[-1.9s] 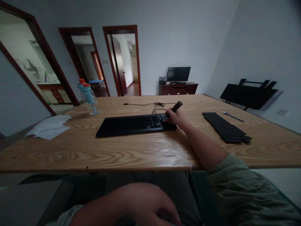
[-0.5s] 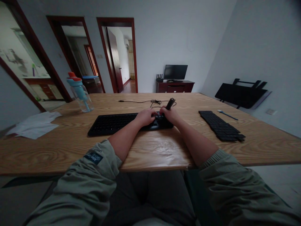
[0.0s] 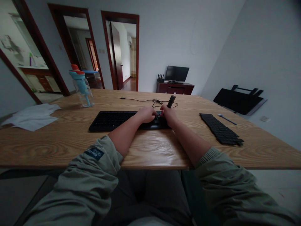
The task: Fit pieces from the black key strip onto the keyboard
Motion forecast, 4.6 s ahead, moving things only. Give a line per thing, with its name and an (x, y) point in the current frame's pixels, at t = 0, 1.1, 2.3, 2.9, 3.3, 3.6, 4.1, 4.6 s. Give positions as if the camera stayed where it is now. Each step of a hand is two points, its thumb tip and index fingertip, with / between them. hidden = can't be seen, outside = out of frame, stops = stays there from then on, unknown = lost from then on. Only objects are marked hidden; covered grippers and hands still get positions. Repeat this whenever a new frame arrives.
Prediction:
black keycap puller tool: (170, 102) (176, 99) (178, 99) (180, 98) (179, 97) (180, 96) (183, 96) (161, 112)
left hand: (153, 117)/(157, 116) (133, 111)/(132, 115) (157, 115)/(157, 110) (160, 115)/(156, 109) (161, 113)/(155, 108) (160, 112)/(155, 108) (156, 108)/(150, 105) unknown
right hand: (162, 107)/(162, 109) (166, 102)/(167, 104) (166, 96)/(166, 101) (169, 94)/(168, 100) (168, 93)/(166, 101) (169, 92)/(167, 99) (170, 90)/(169, 95) (157, 119)/(154, 114)

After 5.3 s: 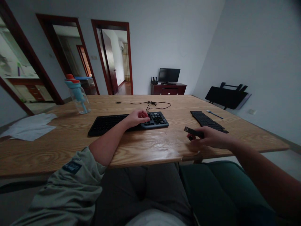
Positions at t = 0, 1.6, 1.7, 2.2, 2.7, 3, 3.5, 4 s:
black keycap puller tool: (194, 132) (217, 141) (230, 137) (234, 136) (231, 135) (229, 134) (236, 127) (234, 126)
right hand: (190, 142)/(187, 140) (214, 145)/(211, 142) (224, 141)/(221, 139) (228, 139)/(227, 139) (226, 137)/(225, 138) (225, 136)/(225, 138) (231, 134)/(228, 130) (229, 132)/(228, 130)

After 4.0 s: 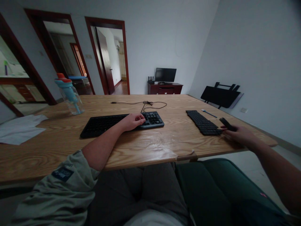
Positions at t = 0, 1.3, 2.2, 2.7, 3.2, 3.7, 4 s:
black keycap puller tool: (228, 125) (226, 128) (234, 132) (228, 112) (164, 105) (160, 107) (158, 106)
left hand: (145, 121)/(144, 122) (146, 122)/(144, 123) (134, 115)/(133, 115) (131, 117)/(129, 115) (131, 118)/(128, 115) (130, 117)/(128, 115) (136, 117)/(136, 113)
right hand: (222, 130)/(222, 129) (221, 134)/(221, 132) (228, 134)/(232, 136) (217, 115)/(218, 115) (153, 105)/(156, 111) (150, 109)/(155, 115) (149, 109)/(154, 114)

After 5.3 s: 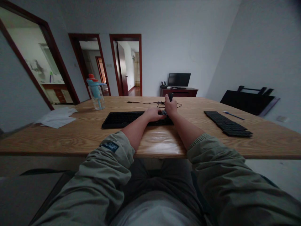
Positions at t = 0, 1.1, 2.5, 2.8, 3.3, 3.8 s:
left hand: (167, 116)/(162, 115) (161, 116)/(163, 115) (160, 115)/(162, 114) (160, 115)/(163, 113) (161, 116)/(162, 115) (158, 115)/(159, 113)
right hand: (166, 95)/(164, 102) (164, 104)/(166, 106) (163, 108)/(165, 108) (162, 110)/(164, 109) (162, 97)/(162, 102) (163, 101)/(163, 103)

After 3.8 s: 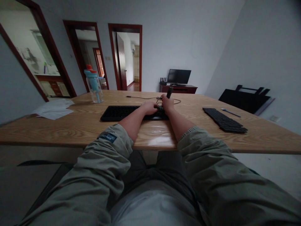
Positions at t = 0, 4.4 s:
black keycap puller tool: (169, 94) (257, 122)
left hand: (157, 110)/(158, 109) (153, 109)/(152, 106)
right hand: (162, 96)/(162, 99) (251, 132)/(254, 129)

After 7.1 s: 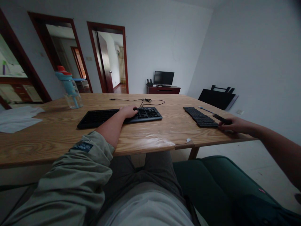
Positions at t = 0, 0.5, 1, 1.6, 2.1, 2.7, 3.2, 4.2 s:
black keycap puller tool: hidden (204, 92) (161, 97) stops
left hand: (137, 111)/(137, 109) (138, 111)/(137, 109) (139, 112)/(138, 109) (145, 116)/(147, 113) (145, 116)/(147, 113) (146, 116)/(147, 111) (149, 116)/(150, 114) (147, 115)/(148, 113)

